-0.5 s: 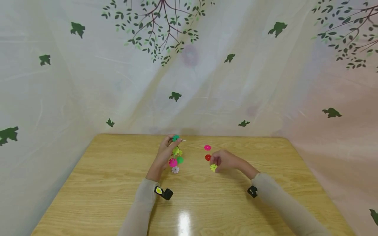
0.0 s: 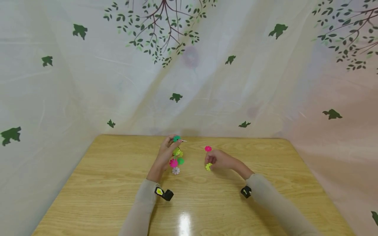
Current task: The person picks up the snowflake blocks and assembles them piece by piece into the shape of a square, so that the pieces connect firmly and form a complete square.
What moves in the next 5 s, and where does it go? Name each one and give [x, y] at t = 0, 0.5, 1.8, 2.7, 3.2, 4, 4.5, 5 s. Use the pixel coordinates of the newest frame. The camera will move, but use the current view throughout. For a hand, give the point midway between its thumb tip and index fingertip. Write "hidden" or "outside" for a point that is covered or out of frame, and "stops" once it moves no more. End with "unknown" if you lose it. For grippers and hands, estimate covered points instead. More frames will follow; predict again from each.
multicolored snowflake block chain: [177, 152] [177, 152] [178, 153] [180, 154] [181, 154] [179, 154] [177, 155] [169, 153]
light yellow snowflake block: [209, 167] [200, 156] [190, 140] [191, 139] [191, 140] [189, 141] [186, 141] [178, 138]
right hand: [209, 166] [200, 155] [191, 139] [193, 139] [193, 140] [190, 139] [188, 138] [185, 144]

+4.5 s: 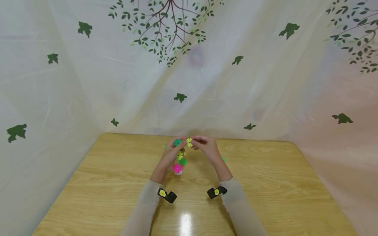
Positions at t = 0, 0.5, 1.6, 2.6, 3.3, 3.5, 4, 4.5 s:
multicolored snowflake block chain: [180, 155] [172, 153] [171, 152] [177, 155] [178, 157] stops
light yellow snowflake block: [190, 142] [182, 139] [180, 139] [188, 142] stops
green snowflake block: [183, 162] [183, 162] [188, 165] [195, 142] stops
left hand: [187, 141] [180, 138] [178, 137] [186, 140] [187, 142] stops
right hand: [192, 139] [189, 145] [188, 165] [196, 142] stops

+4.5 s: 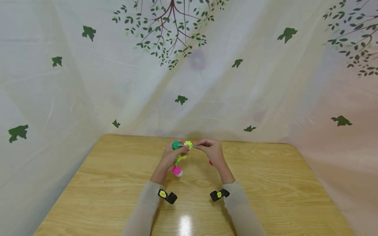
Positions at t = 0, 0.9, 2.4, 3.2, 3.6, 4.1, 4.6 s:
red snowflake block: [211, 163] [211, 163] [211, 163] [210, 163] [206, 156] [202, 145] [199, 144]
right hand: [195, 145] [194, 146] [211, 162] [211, 164] [206, 154] [203, 144] [199, 142]

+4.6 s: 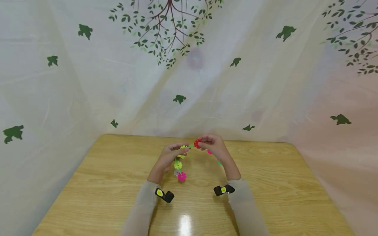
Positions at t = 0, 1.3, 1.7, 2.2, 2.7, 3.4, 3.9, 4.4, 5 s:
multicolored snowflake block chain: [178, 164] [177, 164] [178, 165] [177, 165] [178, 166] [180, 167] [181, 169] [186, 167] [188, 168]
light yellow snowflake block: [184, 148] [183, 151] [184, 151] [184, 150] [185, 151] [186, 159] [185, 158] [187, 158] [189, 159]
red snowflake block: [197, 144] [195, 149] [195, 148] [195, 148] [195, 148] [193, 149] stops
right hand: [198, 142] [195, 146] [195, 147] [196, 146] [195, 146] [194, 145] [196, 143] [211, 147] [221, 162]

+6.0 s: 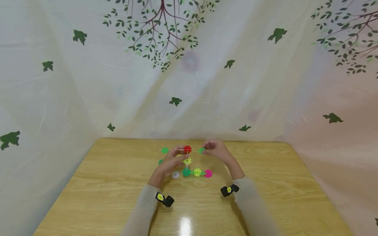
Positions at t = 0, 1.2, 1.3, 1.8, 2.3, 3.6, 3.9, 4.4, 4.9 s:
green snowflake block: [202, 151] [195, 150] [195, 150] [193, 152] stops
right hand: [203, 150] [196, 150] [195, 150] [195, 152] [194, 153] [209, 148] [208, 151] [208, 155] [205, 150]

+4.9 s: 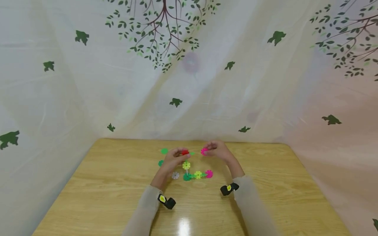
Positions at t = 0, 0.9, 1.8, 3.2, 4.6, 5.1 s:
green snowflake block: [193, 153] [192, 153] [189, 153] [185, 154] stops
pink snowflake block: [204, 151] [198, 151] [195, 151] [190, 153] stops
right hand: [204, 150] [199, 150] [196, 150] [193, 148] [195, 160] [201, 157]

